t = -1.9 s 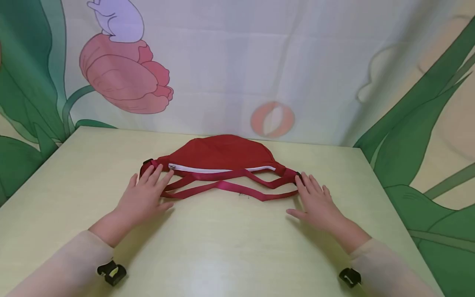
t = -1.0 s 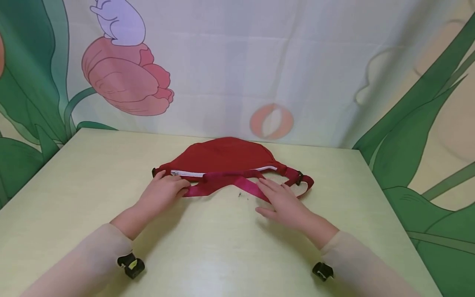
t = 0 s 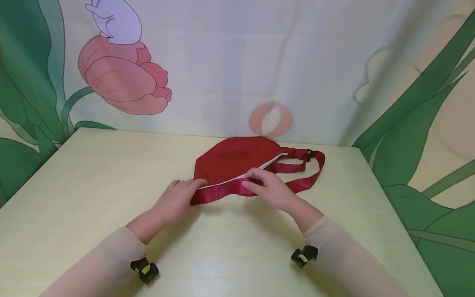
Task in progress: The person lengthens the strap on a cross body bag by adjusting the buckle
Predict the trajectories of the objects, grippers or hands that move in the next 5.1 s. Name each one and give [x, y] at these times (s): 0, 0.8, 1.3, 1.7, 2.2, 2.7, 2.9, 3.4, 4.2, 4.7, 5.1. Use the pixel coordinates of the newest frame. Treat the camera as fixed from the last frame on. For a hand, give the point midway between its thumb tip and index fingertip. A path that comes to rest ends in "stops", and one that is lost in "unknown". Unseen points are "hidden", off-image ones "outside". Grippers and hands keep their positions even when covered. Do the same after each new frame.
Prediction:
red crossbody bag with adjustable strap: [239, 163] [246, 165] [248, 165] [249, 165] stops
left hand: [208, 192] [220, 191] [226, 196] [227, 193] [229, 188] [231, 190] [232, 190] [232, 191] [231, 190] [233, 191] [229, 187]
right hand: [242, 182] [246, 192] [241, 194] [241, 191] [241, 186] [237, 187] [236, 187] [235, 187] [236, 190] [235, 187] [239, 192]

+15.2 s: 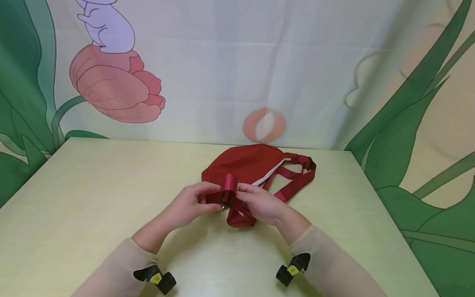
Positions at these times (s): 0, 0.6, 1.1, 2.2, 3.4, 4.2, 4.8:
left hand: [224, 195] [227, 195] [222, 194] [219, 195] [205, 191] [227, 202] [223, 193]

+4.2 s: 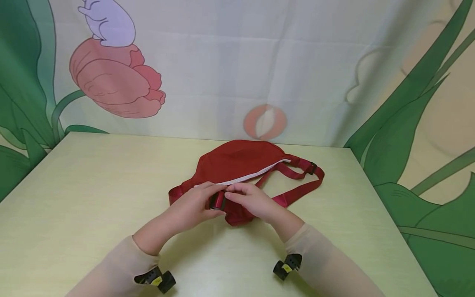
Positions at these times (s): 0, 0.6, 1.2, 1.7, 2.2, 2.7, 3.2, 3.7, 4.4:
left hand: [228, 197] [223, 189] [225, 190] [223, 188] [225, 188] [223, 187] [222, 187] [219, 182] [223, 186]
right hand: [225, 190] [233, 188] [226, 187] [230, 188] [227, 186] [229, 187] [229, 185] [232, 180] [231, 184]

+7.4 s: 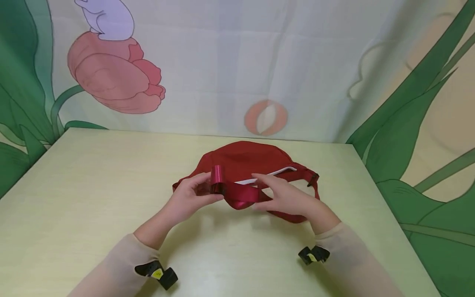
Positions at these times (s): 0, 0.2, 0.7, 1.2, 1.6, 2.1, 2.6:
left hand: [224, 183] [228, 186] [230, 190] [231, 190] [229, 186] [231, 188] [231, 189]
right hand: [252, 187] [239, 187] [233, 184] [235, 185] [239, 184] [236, 182] [235, 180]

